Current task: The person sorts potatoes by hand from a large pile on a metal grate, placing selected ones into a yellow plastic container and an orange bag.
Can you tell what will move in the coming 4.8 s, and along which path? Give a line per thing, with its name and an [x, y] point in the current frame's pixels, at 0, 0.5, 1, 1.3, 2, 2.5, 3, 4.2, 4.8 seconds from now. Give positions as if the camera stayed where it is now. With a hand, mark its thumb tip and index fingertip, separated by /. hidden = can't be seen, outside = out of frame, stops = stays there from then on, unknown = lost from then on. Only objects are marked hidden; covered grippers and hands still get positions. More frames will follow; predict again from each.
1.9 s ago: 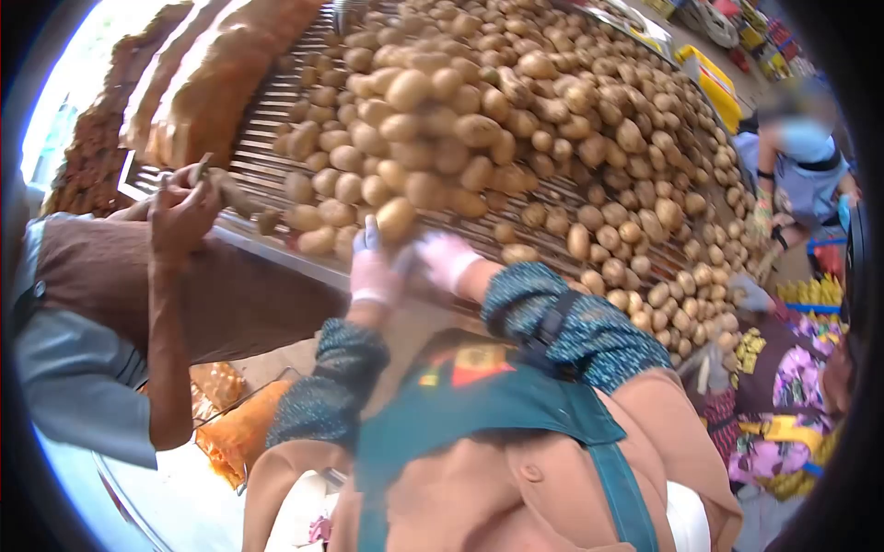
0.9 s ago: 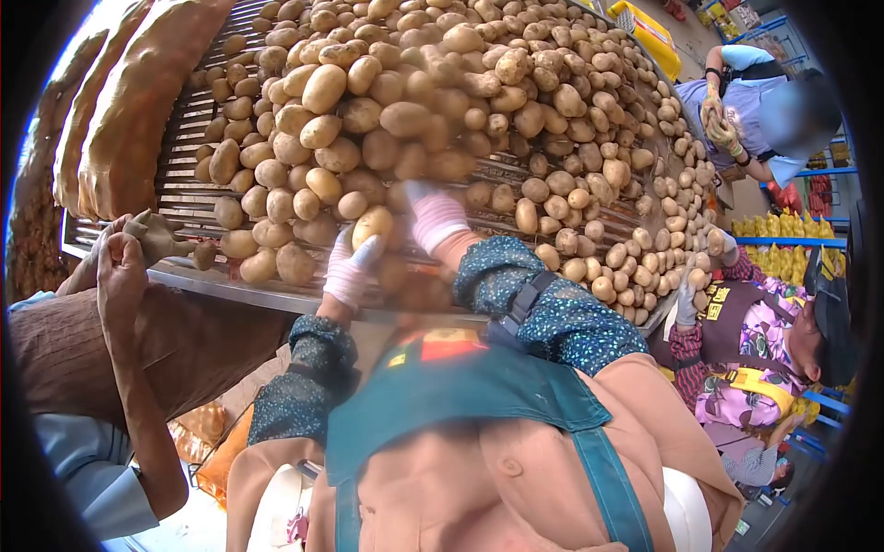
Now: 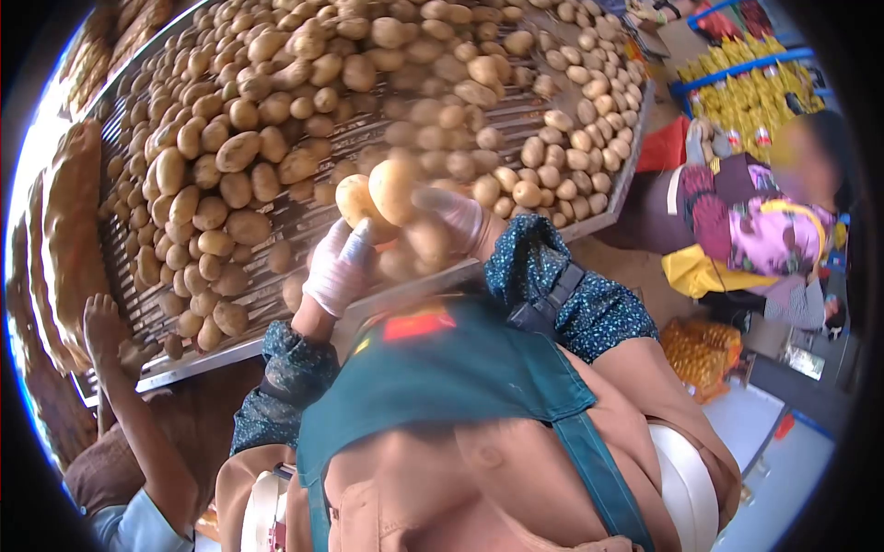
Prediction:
oval yellow potato: [356, 201] [591, 281] hidden hidden hidden hidden hidden hidden hidden
smooth pale potato: [394, 190] [615, 290] hidden hidden hidden hidden hidden hidden hidden
round tan potato: [428, 237] [603, 328] [605, 351] [646, 322] [632, 294] [609, 310] [511, 446] hidden hidden
left hand: [371, 223]/[378, 218] [392, 251]/[385, 237] [420, 255]/[415, 234] [583, 296]/[573, 279] [595, 292]/[604, 274] [586, 290]/[593, 286] [525, 281]/[541, 271] [253, 234]/[221, 218] [266, 224]/[234, 201]
right hand: [417, 193]/[378, 208] [624, 298]/[601, 285] [626, 337]/[618, 327] [662, 309]/[664, 291] [637, 295]/[630, 274] [631, 319]/[627, 297] [524, 448]/[523, 449] [326, 187]/[317, 167] [334, 164]/[336, 149]

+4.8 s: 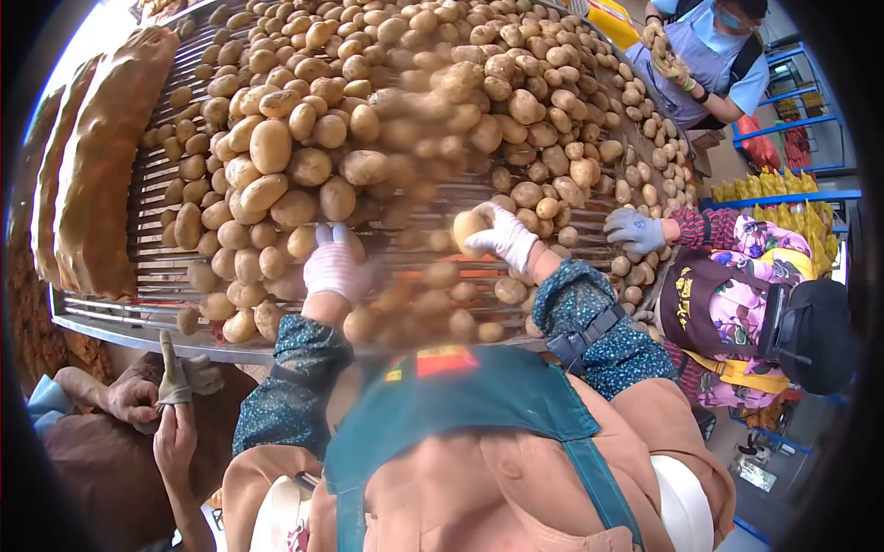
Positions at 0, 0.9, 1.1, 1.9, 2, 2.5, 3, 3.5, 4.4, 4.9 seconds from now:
oval yellow potato: [471, 230] [446, 232] [472, 240] [564, 341] [578, 361] [625, 436] [614, 414] hidden hidden hidden
tan potato: hidden [418, 192] [450, 198] [552, 296] [573, 316] [641, 408] hidden hidden hidden hidden
round blemished potato: hidden hidden [341, 189] [459, 238] [508, 259] [604, 353] [606, 371] [612, 385] [596, 383] [608, 386]
large round pale potato: [348, 246] [351, 236] [355, 235] [432, 295] [475, 312] [573, 381] [578, 396] [593, 421] [576, 419] [584, 419]
left hand: [371, 262]/[337, 221] [363, 211]/[328, 166] [360, 205]/[331, 165] [435, 251]/[458, 235] [485, 268]/[508, 256] [605, 347]/[603, 345] [609, 366]/[601, 364] [628, 396]/[615, 374] [610, 381]/[600, 380] [619, 379]/[608, 380]
right hand: [463, 238]/[462, 218] [420, 201]/[412, 173] [463, 186]/[435, 189] [567, 308]/[544, 278] [587, 327]/[566, 292] [653, 412]/[641, 399] [625, 410]/[620, 407] [603, 400]/[614, 377] [600, 399]/[604, 370] [608, 391]/[611, 376]

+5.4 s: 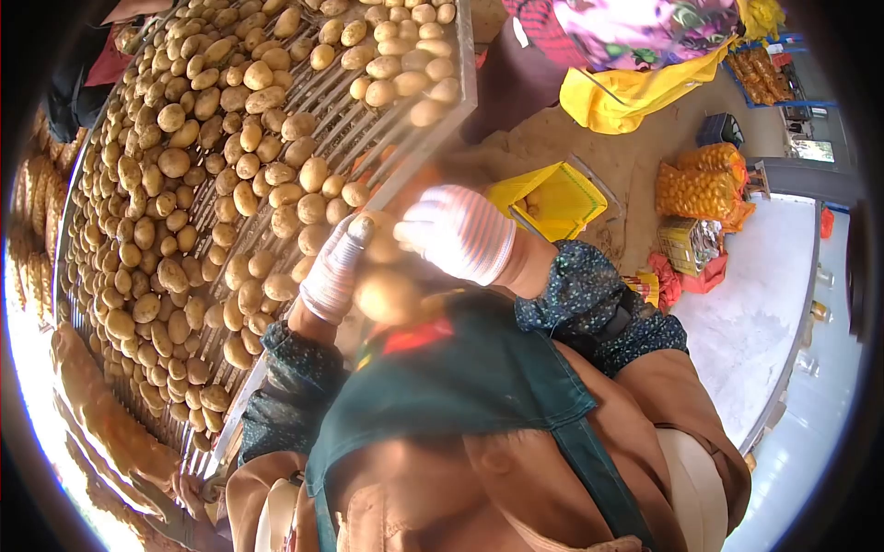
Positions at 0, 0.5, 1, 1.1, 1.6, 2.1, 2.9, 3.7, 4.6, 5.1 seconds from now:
round blemished potato: [380, 237] [381, 234] [406, 235] [427, 220] [536, 237] [578, 261] hidden hidden hidden hidden
large round pale potato: [388, 295] [388, 292] [410, 296] [409, 287] [437, 229] [526, 231] hidden hidden hidden hidden
left hand: [363, 225]/[387, 223] [363, 221]/[391, 220] [391, 224]/[405, 204] [372, 208]/[403, 205] [414, 199]/[443, 203] [522, 204]/[536, 214] [349, 242]/[353, 231] [152, 317]/[132, 303] [186, 303]/[162, 291] [178, 297]/[182, 283]
right hand: [418, 247]/[410, 239] [400, 231]/[393, 210] [403, 271]/[393, 200] [443, 231]/[415, 189] [560, 208]/[516, 207] [598, 240]/[581, 239] [512, 211]/[510, 215] [287, 224]/[281, 209] [162, 309]/[169, 289] [170, 335]/[161, 311]

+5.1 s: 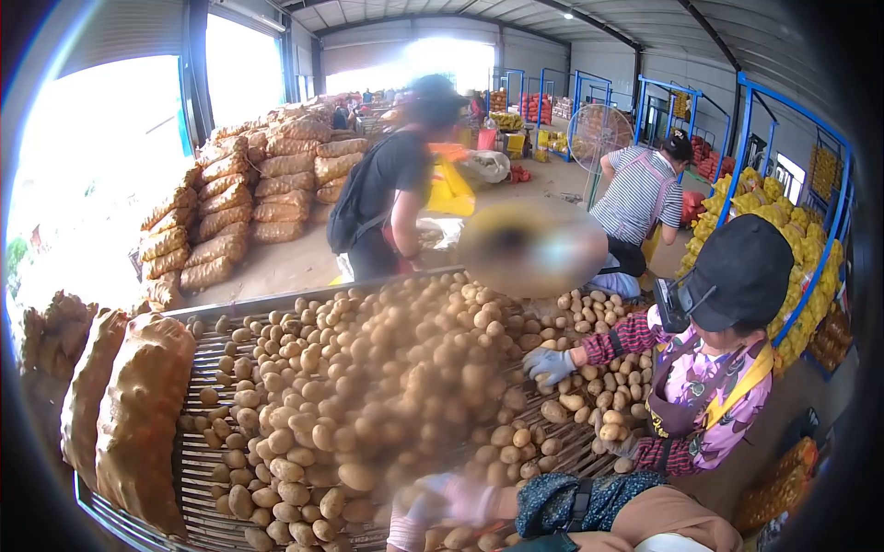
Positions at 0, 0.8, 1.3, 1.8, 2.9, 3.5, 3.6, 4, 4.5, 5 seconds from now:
large rough potato: hidden [388, 512] [382, 521] [387, 522] [420, 508] [415, 509] [415, 512] [419, 507] [422, 507] [427, 512]
left hand: [421, 496]/[419, 488] [358, 508]/[380, 499] [352, 509]/[370, 503] [361, 505]/[377, 503] [401, 482]/[431, 482] [405, 483]/[422, 476] [401, 484]/[424, 479] [409, 479]/[425, 473] [407, 478]/[425, 476] [421, 486]/[419, 479]
right hand: [422, 516]/[416, 497] [442, 487]/[435, 473] [419, 453]/[409, 443] [431, 455]/[421, 445] [419, 461]/[411, 471] [430, 486]/[421, 479] [431, 486]/[421, 479] [434, 486]/[425, 479] [438, 482]/[429, 474] [446, 486]/[443, 480]

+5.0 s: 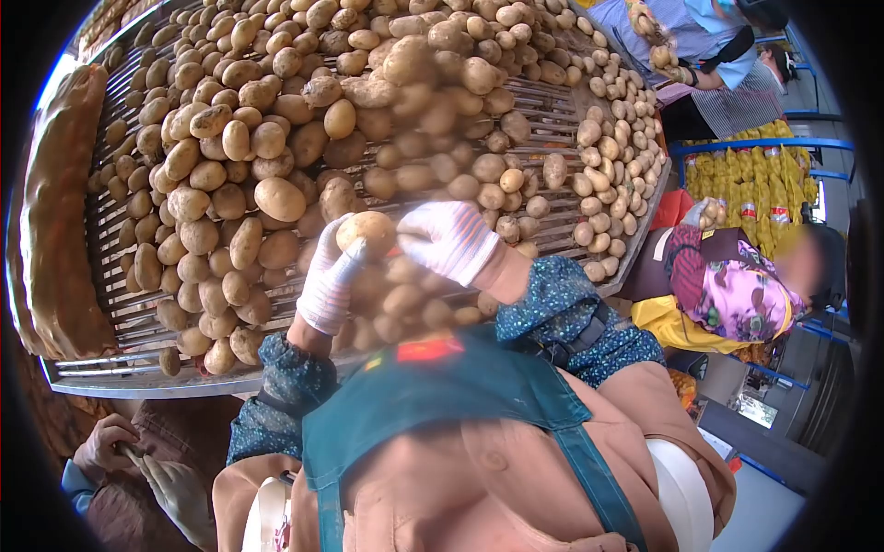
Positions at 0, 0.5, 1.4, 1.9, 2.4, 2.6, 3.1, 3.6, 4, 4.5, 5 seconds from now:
large rough potato: [366, 287] [371, 293] [362, 280] [367, 288] [372, 291] [374, 292] [360, 293] [362, 307] [352, 302] stops
pale yellow potato: [366, 235] [376, 237] [359, 226] [364, 235] [369, 234] [370, 234] [355, 237] [361, 248] [347, 244] [344, 242] [337, 246]
round tan potato: hidden hidden hidden hidden hidden hidden hidden hidden [449, 182] [399, 250] [388, 258]
left hand: [363, 239]/[364, 220] [358, 243]/[382, 220] [355, 237]/[363, 217] [368, 245]/[358, 219] [370, 244]/[363, 218] [376, 244]/[362, 216] [340, 245]/[359, 223] [330, 247]/[395, 249] [310, 248]/[369, 235] [312, 231]/[367, 217] [298, 234]/[362, 227]
right hand: [404, 242]/[402, 230] [416, 223]/[419, 221] [396, 212]/[396, 191] [386, 238]/[386, 215] [405, 236]/[398, 214] [406, 237]/[402, 224] [450, 202]/[464, 201] [437, 140]/[450, 94] [472, 187]/[440, 153] [410, 259]/[404, 205] [469, 115]/[467, 84]

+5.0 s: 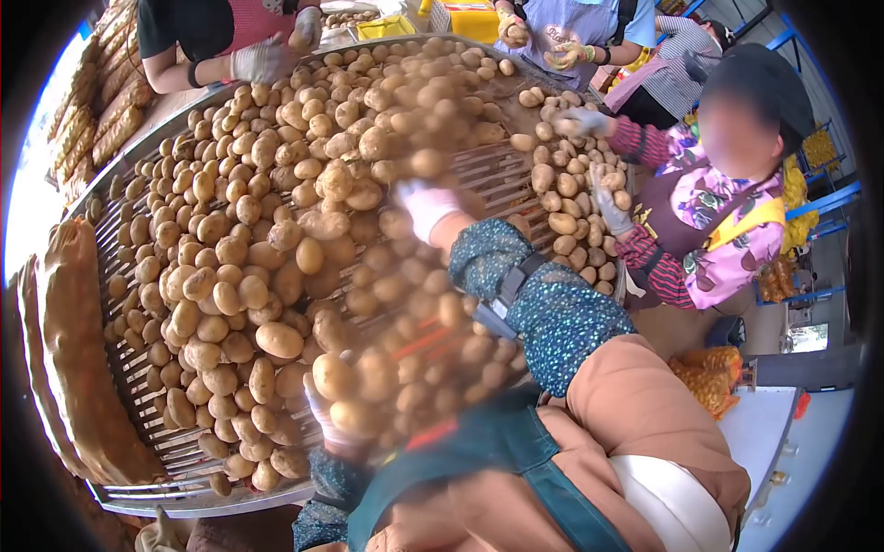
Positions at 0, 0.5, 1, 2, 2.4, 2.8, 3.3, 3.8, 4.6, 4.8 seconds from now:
large rough potato: [354, 417] [349, 413] [368, 408] [501, 405] [576, 402] [618, 418] hidden hidden hidden hidden
pale yellow potato: [333, 375] [328, 374] [349, 367] [500, 357] [593, 371] [633, 400] hidden hidden hidden hidden
round tan potato: [376, 374] [369, 369] [389, 366] [526, 368] [595, 394] [629, 419] hidden hidden hidden hidden
oblong golden potato: hidden [483, 220] [516, 267] [577, 361] [600, 423] [616, 439] hidden hidden hidden hidden
oval pale potato: hidden hidden hidden [568, 318] [607, 389] [626, 421] hidden hidden hidden hidden
left hand: [300, 373]/[348, 356] [296, 368]/[347, 347] [311, 364]/[362, 345] [489, 347]/[519, 341] [591, 351]/[600, 363] [633, 385]/[635, 401] [639, 377]/[627, 380] [577, 349]/[570, 342] [460, 218]/[449, 217] [454, 225]/[450, 223]
right hand: [415, 215]/[404, 186] [485, 197]/[472, 199] [454, 204]/[442, 188] [586, 318]/[557, 318] [616, 391]/[597, 390] [634, 421]/[624, 417] [629, 419]/[622, 418] [613, 383]/[615, 376] [574, 315]/[582, 297] [576, 314]/[581, 298]

